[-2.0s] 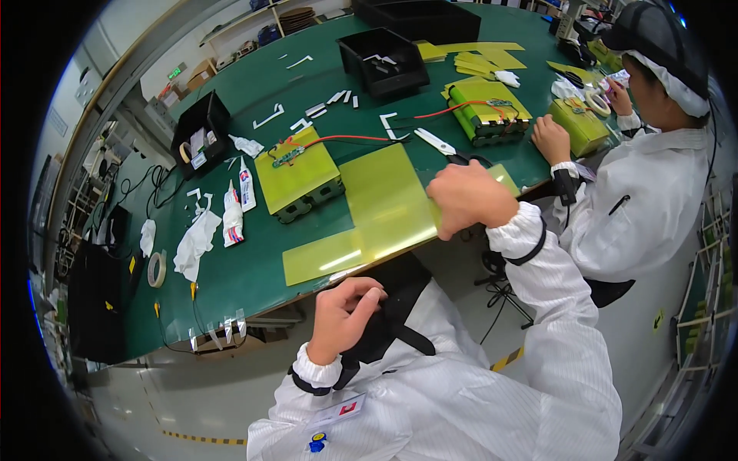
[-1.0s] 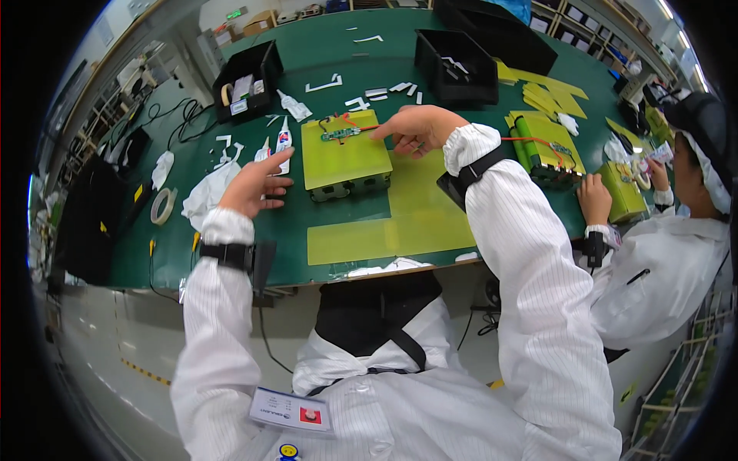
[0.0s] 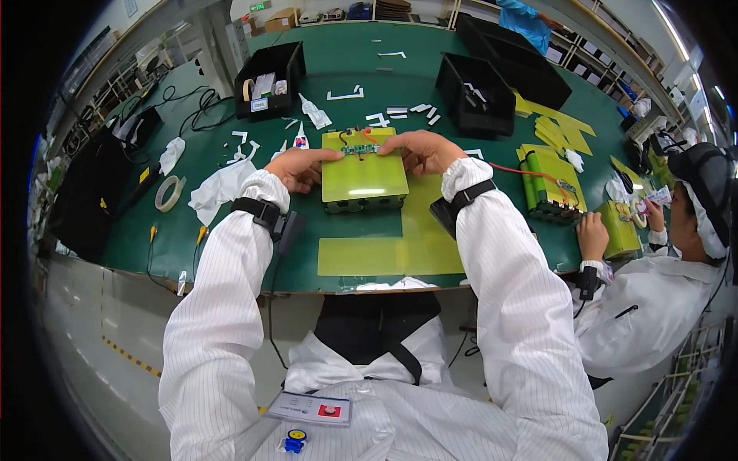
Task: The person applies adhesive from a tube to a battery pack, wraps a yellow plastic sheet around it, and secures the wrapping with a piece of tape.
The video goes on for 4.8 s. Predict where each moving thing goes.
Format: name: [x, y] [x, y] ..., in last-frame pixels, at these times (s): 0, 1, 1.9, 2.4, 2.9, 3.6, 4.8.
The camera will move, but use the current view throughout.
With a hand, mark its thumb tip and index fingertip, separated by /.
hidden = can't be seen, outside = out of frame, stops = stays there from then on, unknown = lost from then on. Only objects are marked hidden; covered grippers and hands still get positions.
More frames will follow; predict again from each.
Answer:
yellow battery pack with circuit board and wires: [363, 169] [444, 191] [442, 187] [442, 187] [442, 187] [442, 187] [381, 219]
T-shaped yellow plastic sheet: [432, 251] [432, 251] [433, 249] [434, 240] [407, 233] [396, 252] [380, 263]
left hand: [340, 154]/[328, 171] [429, 169]/[403, 184] [349, 273]/[350, 238] [365, 246]/[363, 241] [342, 243]/[333, 242] [316, 258]/[314, 251] [350, 264]/[327, 246]
right hand: [379, 150]/[391, 151] [462, 168]/[467, 178] [501, 264]/[495, 238] [496, 249]/[493, 237] [463, 239]/[469, 235] [466, 259]/[460, 227] [388, 237]/[332, 173]

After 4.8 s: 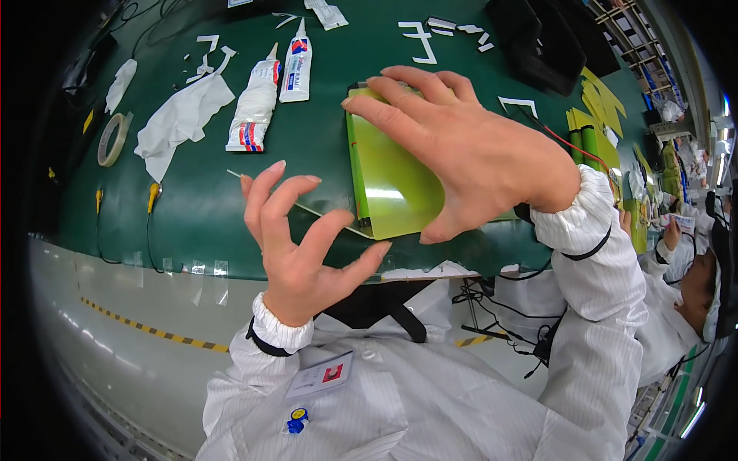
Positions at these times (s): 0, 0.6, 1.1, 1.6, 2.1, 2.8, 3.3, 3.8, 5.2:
yellow battery pack with circuit board and wires: [406, 167] [400, 161] [392, 151] [387, 149] [388, 153] [391, 160] [400, 159] [399, 155] [407, 184]
T-shaped yellow plastic sheet: [406, 235] [406, 222] [408, 220] [425, 217] [430, 220] [429, 227] [428, 223] [418, 222] [436, 235]
left hand: [371, 242]/[342, 221] [373, 221]/[342, 204] [374, 218]/[379, 174] [357, 217]/[375, 175] [369, 218]/[394, 182] [372, 191]/[384, 156] [380, 178]/[385, 136] [387, 176]/[387, 132] [381, 192]/[390, 160]
right hand: [428, 210]/[362, 108] [427, 198]/[364, 83] [436, 187]/[403, 77] [479, 227]/[502, 174] [480, 222]/[489, 181] [470, 229]/[468, 198] [467, 223]/[475, 195] [470, 223]/[463, 194] [462, 231]/[464, 97]

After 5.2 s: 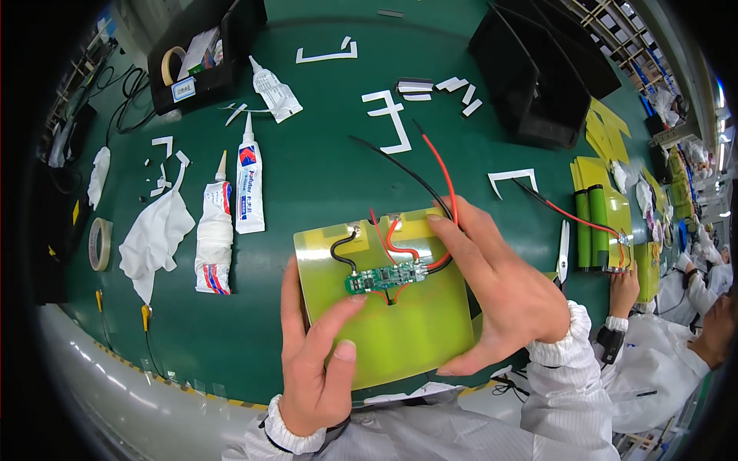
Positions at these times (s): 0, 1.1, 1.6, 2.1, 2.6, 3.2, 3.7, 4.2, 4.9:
yellow battery pack with circuit board and wires: [386, 300] [388, 301] [388, 297] [384, 274] [388, 289] [394, 297] [395, 299] [402, 297] [398, 294]
T-shaped yellow plastic sheet: [409, 377] [386, 348] [388, 346] [382, 327] [388, 345] [391, 355] [396, 361] stops
left hand: [347, 344]/[356, 300] [384, 355]/[370, 306] [363, 340]/[359, 292] [338, 372]/[294, 252] [334, 366]/[341, 210] [336, 371]/[365, 210] [324, 380]/[360, 224] [321, 382]/[343, 211] [328, 376]/[356, 196]
right hand: [441, 362]/[439, 217] [440, 328]/[429, 194] [442, 335]/[433, 201] [438, 323]/[444, 184] [440, 335]/[445, 190] [450, 357]/[449, 202] [454, 362]/[457, 213] [456, 349]/[458, 216] [459, 355]/[472, 213]

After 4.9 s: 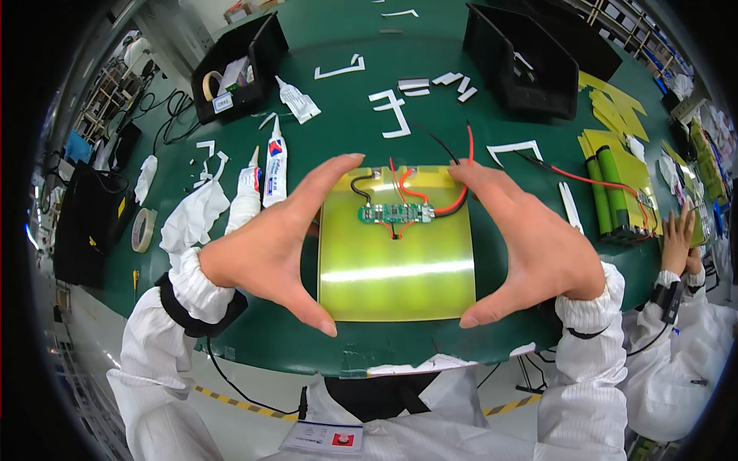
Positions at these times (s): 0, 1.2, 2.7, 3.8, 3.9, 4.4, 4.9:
yellow battery pack with circuit board and wires: [395, 243] [419, 261] [421, 270] [415, 270] stops
T-shaped yellow plastic sheet: [398, 320] [439, 324] [430, 356] [423, 337] [423, 337] [429, 341] [425, 328]
left hand: [330, 332]/[355, 159] [371, 341]/[355, 163] [369, 252]/[351, 212] [384, 336]/[390, 292] [383, 336]/[392, 292] [376, 341]/[391, 301] [404, 333]/[399, 294]
right hand: [469, 321]/[461, 168] [503, 312]/[464, 171] [509, 337]/[476, 198] [503, 308]/[466, 181] [504, 306]/[468, 180] [500, 306]/[464, 183] [491, 303]/[468, 180]

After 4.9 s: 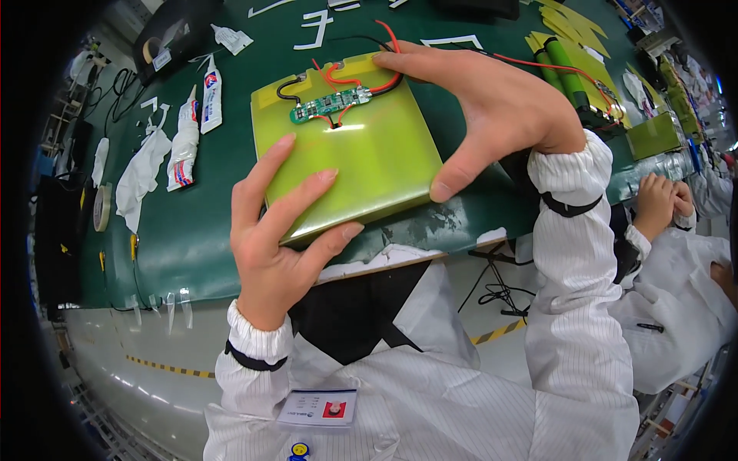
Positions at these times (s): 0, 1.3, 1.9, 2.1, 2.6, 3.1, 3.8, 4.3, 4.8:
yellow battery pack with circuit board and wires: [344, 148] [343, 146] [344, 129] [351, 131] [357, 129] [346, 109] [364, 117] [349, 107] [349, 139]
T-shaped yellow plastic sheet: [367, 216] [366, 213] [407, 197] [443, 193] [449, 188] [294, 121] [470, 168] [427, 186] [384, 204]
piece of clear filament tape: [186, 308] [186, 308] [186, 308] [186, 308] [186, 305] [187, 276] [185, 255] [117, 239] [387, 227]
left hand: [348, 229]/[330, 176] [356, 223]/[343, 174] [378, 208]/[364, 163] [389, 201]/[379, 160] [405, 191]/[394, 152] [390, 193]/[398, 140] [394, 207]/[393, 146] [375, 196]/[344, 137] [366, 209]/[351, 167]
right hand: [439, 179]/[392, 56] [435, 194]/[439, 180] [453, 200]/[448, 185] [264, 341]/[243, 339] [205, 299]/[206, 282] [189, 252]/[203, 245] [187, 229]/[197, 221] [118, 207]/[129, 189] [422, 199]/[455, 194]

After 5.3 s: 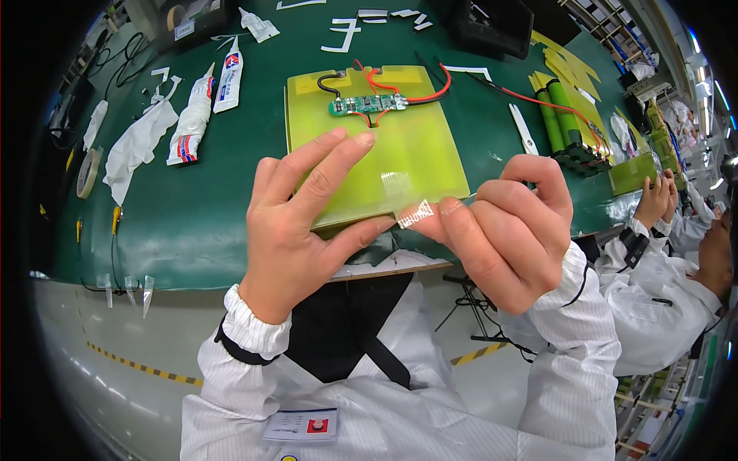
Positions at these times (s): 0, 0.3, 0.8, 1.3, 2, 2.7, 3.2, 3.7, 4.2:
T-shaped yellow plastic sheet: [381, 216] [376, 215] [370, 215] [367, 217] [365, 220] [358, 216] [363, 223] [370, 227] [370, 230]
piece of clear filament tape: [405, 201] [406, 207] [396, 208] [394, 210] [392, 214] [399, 212] [398, 213] [393, 210] [393, 204]
left hand: [376, 222]/[369, 142] [376, 222]/[373, 148] [373, 223]/[372, 151] [369, 222]/[371, 159] [364, 221]/[361, 153] [363, 216]/[357, 144] [363, 223]/[364, 160] [352, 226]/[363, 156] [351, 230]/[363, 156]
right hand: [426, 215]/[452, 207] [421, 227]/[451, 211] [414, 235]/[441, 216] [414, 229]/[426, 193] [421, 248]/[403, 180] [411, 182]/[437, 146] [408, 244]/[413, 193] [411, 237]/[405, 192] [406, 243]/[402, 191]

